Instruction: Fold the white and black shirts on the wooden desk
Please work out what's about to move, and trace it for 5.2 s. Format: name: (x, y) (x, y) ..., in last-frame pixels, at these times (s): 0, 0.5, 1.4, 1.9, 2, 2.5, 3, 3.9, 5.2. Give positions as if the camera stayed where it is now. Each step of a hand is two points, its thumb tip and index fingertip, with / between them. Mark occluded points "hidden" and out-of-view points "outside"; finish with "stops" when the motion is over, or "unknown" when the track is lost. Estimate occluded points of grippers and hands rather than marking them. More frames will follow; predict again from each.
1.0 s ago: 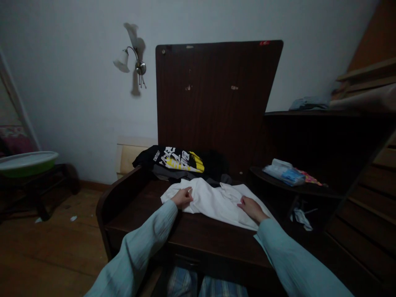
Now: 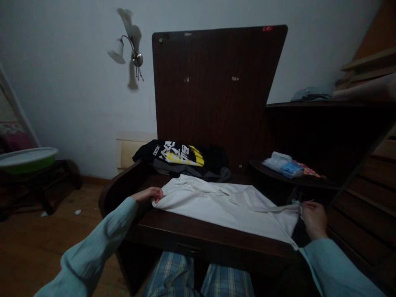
white shirt: (223, 206) (214, 205) (211, 209) (211, 207) (211, 209) (212, 209) (214, 207) (195, 172) (202, 202)
left hand: (161, 196)/(162, 197) (183, 201)/(185, 203) (173, 195)/(174, 197) (174, 196)/(175, 196) (175, 196)/(175, 196) (173, 194)/(172, 197) (168, 184)/(168, 183) (137, 142)/(137, 141) (160, 197)/(164, 192)
right hand: (297, 201)/(300, 203) (230, 200)/(227, 197) (260, 205)/(255, 206) (248, 206)/(247, 208) (244, 207)/(240, 207) (259, 210)/(255, 208) (264, 198)/(263, 197) (250, 152)/(251, 151) (240, 218)/(234, 217)

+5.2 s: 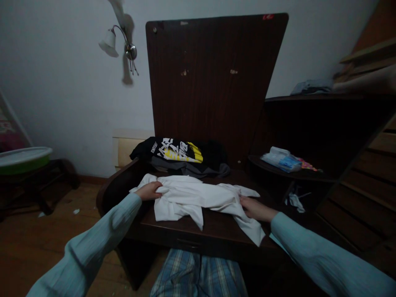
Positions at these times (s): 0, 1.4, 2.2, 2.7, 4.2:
white shirt: (201, 198) (202, 199) (180, 148) (176, 151) (176, 151)
left hand: (159, 195)/(163, 189) (158, 197)/(159, 188) (132, 144)/(133, 138) (170, 178)/(173, 171) unknown
right hand: (240, 213)/(234, 212) (245, 206)/(240, 194) (229, 141)/(231, 135) (223, 182)/(222, 179) (207, 204)/(209, 192)

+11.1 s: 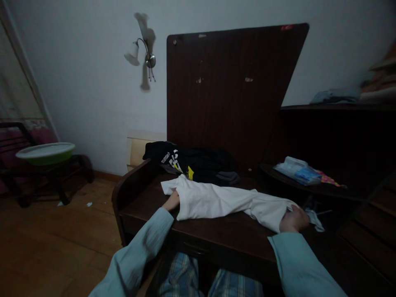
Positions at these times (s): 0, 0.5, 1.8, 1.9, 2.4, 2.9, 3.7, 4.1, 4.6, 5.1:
white shirt: (226, 203) (214, 201) (216, 200) (216, 200) (215, 202) (217, 202) (230, 205) (255, 203) (229, 206) (223, 213)
left hand: (186, 188)/(189, 188) (186, 188)/(188, 187) (192, 201)/(193, 192) (193, 205)/(193, 194) (194, 207)/(194, 197) (195, 217)/(197, 201) (192, 213)/(192, 211) (178, 186)/(179, 184) (185, 180)/(175, 183) (193, 198)/(193, 191)
right hand: (290, 202)/(291, 200) (212, 221)/(208, 205) (234, 189)/(231, 190) (234, 189)/(232, 189) (233, 192)/(233, 188) (237, 190)/(236, 188) (278, 204)/(284, 206) (329, 198)/(323, 196) (296, 188)/(294, 189) (264, 198)/(261, 200)

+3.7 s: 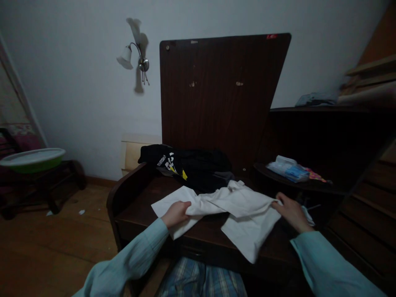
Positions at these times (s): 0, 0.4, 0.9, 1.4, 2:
white shirt: (226, 206) (249, 203) (224, 207) (219, 215) (217, 214)
left hand: (189, 217)/(189, 215) (174, 190)/(175, 188) (181, 183)/(171, 187) (190, 201)/(189, 194) (204, 203)/(202, 199)
right hand: (271, 203)/(276, 205) (316, 195)/(311, 193) (287, 187)/(285, 187) (258, 198)/(255, 200) (249, 182)/(246, 182)

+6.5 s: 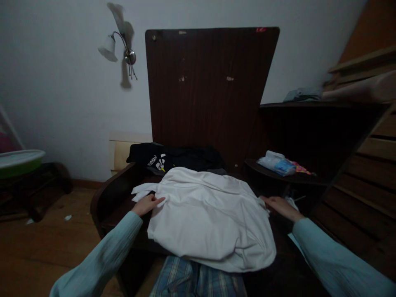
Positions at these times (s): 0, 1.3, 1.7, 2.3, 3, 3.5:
white shirt: (210, 219) (216, 220) (215, 223) (216, 237) (211, 230) (205, 225)
left hand: (165, 200)/(157, 206) (148, 181)/(149, 179) (160, 216)/(160, 210) unknown
right hand: (262, 199)/(270, 207) (283, 187)/(279, 190) (268, 233)/(270, 224) (282, 219)/(281, 218) (238, 196)/(238, 194) (225, 186)/(230, 175)

